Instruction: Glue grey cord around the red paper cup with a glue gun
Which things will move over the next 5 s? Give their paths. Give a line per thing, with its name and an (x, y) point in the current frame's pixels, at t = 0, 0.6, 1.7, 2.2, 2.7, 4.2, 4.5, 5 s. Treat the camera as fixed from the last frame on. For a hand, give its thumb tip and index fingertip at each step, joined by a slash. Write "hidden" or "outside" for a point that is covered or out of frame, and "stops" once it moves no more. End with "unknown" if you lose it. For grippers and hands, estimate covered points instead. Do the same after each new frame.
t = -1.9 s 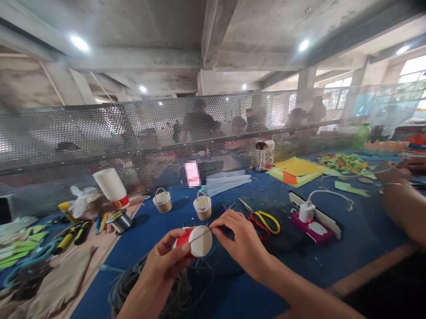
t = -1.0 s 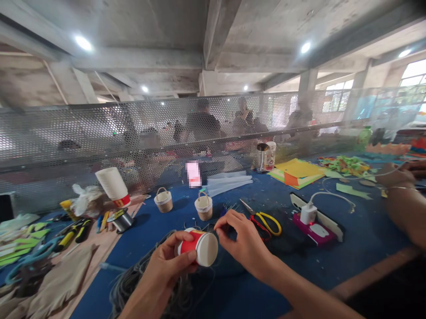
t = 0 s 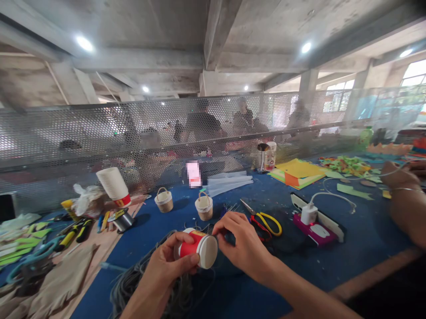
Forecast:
red paper cup: (198, 249) (199, 251) (200, 254) (200, 255) (198, 254) (190, 239) (188, 238) (187, 237)
left hand: (201, 254)/(191, 244) (204, 257)/(194, 247) (203, 263)/(194, 250) (197, 260)/(190, 249) (193, 258)/(188, 246) (194, 246)/(182, 238) (193, 246)/(181, 237) (194, 243)/(179, 234)
right hand: (222, 234)/(215, 237) (227, 234)/(218, 238) (213, 243)/(210, 243) (214, 244)/(207, 242) (214, 244)/(205, 239) (210, 235)/(203, 228) (208, 235)/(203, 228) (207, 236)/(201, 230)

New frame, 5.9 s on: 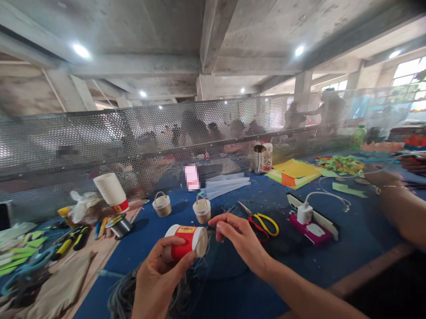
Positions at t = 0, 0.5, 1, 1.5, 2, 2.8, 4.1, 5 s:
red paper cup: (187, 242) (188, 244) (189, 246) (188, 244) (189, 244) (185, 241) (181, 240) (174, 237)
blue glue gun: (234, 223) (234, 223) (234, 223) (234, 223) (234, 223) (234, 223) (237, 219) (221, 244)
left hand: (194, 251)/(181, 242) (199, 255)/(186, 247) (202, 258)/(188, 251) (200, 253)/(189, 245) (200, 250)/(189, 242) (190, 244)/(182, 236) (188, 248)/(181, 238) (185, 245)/(172, 239)
right hand: (216, 223)/(209, 223) (212, 234)/(205, 231) (212, 236)/(209, 238) (205, 252)/(206, 252) (206, 256)/(206, 252) (228, 219)/(221, 215) (229, 226)/(226, 228) (217, 258)/(229, 259)

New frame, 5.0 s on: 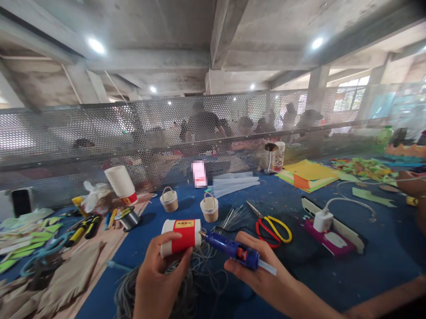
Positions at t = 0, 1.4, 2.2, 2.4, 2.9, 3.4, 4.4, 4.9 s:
grey cord: (186, 287) (185, 288) (181, 286) (181, 286) (184, 287) (186, 286) (180, 296) (180, 300)
blue glue gun: (233, 249) (231, 253) (228, 256) (230, 257) (233, 250) (235, 245) (238, 224) (224, 239)
left hand: (193, 246)/(180, 238) (192, 244)/(176, 233) (190, 239)/(174, 227) (191, 240)/(176, 228) (193, 245)/(178, 233) stops
right hand: (227, 264)/(240, 266) (229, 270)/(235, 267) (225, 271)/(240, 273) (227, 272)/(237, 272) (230, 267)/(238, 268) (230, 260)/(233, 256) (248, 234)/(244, 224) (208, 261)/(209, 248)

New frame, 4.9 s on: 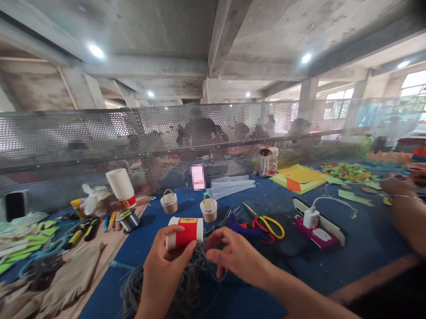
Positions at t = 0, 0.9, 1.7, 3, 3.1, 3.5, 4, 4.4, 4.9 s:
red paper cup: (185, 232) (189, 237) (192, 242) (197, 244) (197, 244) (197, 243) (197, 241) (195, 240) (192, 234)
left hand: (195, 239)/(181, 230) (201, 243)/(185, 235) (202, 247)/(189, 237) (207, 250)/(191, 240) (207, 250)/(190, 239) (207, 249)/(189, 238) (205, 247)/(188, 236) (201, 244)/(185, 234) (194, 235)/(185, 225)
right hand: (210, 253)/(211, 243) (206, 239)/(207, 238) (205, 241)/(210, 239) (211, 231)/(213, 228) (212, 230)/(213, 227) (213, 229)/(214, 228) (213, 227)/(215, 228) (212, 226)/(214, 231) (212, 227)/(206, 224)

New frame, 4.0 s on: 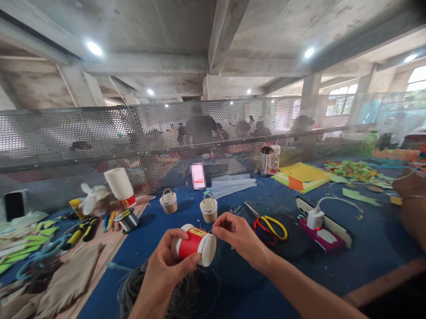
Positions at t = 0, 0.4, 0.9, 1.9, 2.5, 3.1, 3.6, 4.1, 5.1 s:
red paper cup: (195, 245) (194, 243) (190, 236) (195, 240) (197, 244) (198, 245) (198, 244) (197, 242) (185, 236)
left hand: (203, 251)/(186, 238) (199, 248)/(183, 236) (192, 238)/(183, 227) (191, 238)/(185, 229) (201, 251)/(190, 229) (204, 251)/(193, 231) (203, 251)/(190, 230) (196, 244)/(187, 229) (200, 242)/(179, 227)
right hand: (212, 229)/(214, 230) (211, 229)/(213, 233) (212, 229)/(205, 226) (206, 252)/(203, 226) (212, 237)/(210, 236) (213, 235)/(213, 237) (212, 235)/(214, 237) (214, 234)/(210, 236) (240, 217)/(239, 215)

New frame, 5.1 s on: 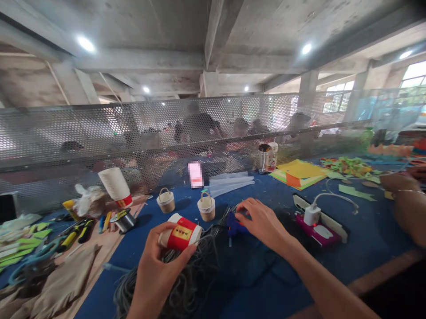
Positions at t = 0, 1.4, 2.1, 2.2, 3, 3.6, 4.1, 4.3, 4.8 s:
blue glue gun: (235, 225) (236, 237) (231, 246) (230, 245) (231, 242) (231, 239) (232, 237) (234, 235) (231, 243)
right hand: (238, 216)/(236, 213) (229, 257)/(232, 251) (226, 261)/(236, 258) (226, 262)/(237, 258) (225, 257)/(240, 256) (227, 252)/(242, 252) (228, 251)/(241, 250) (228, 251)/(240, 248) (228, 257)/(238, 254)

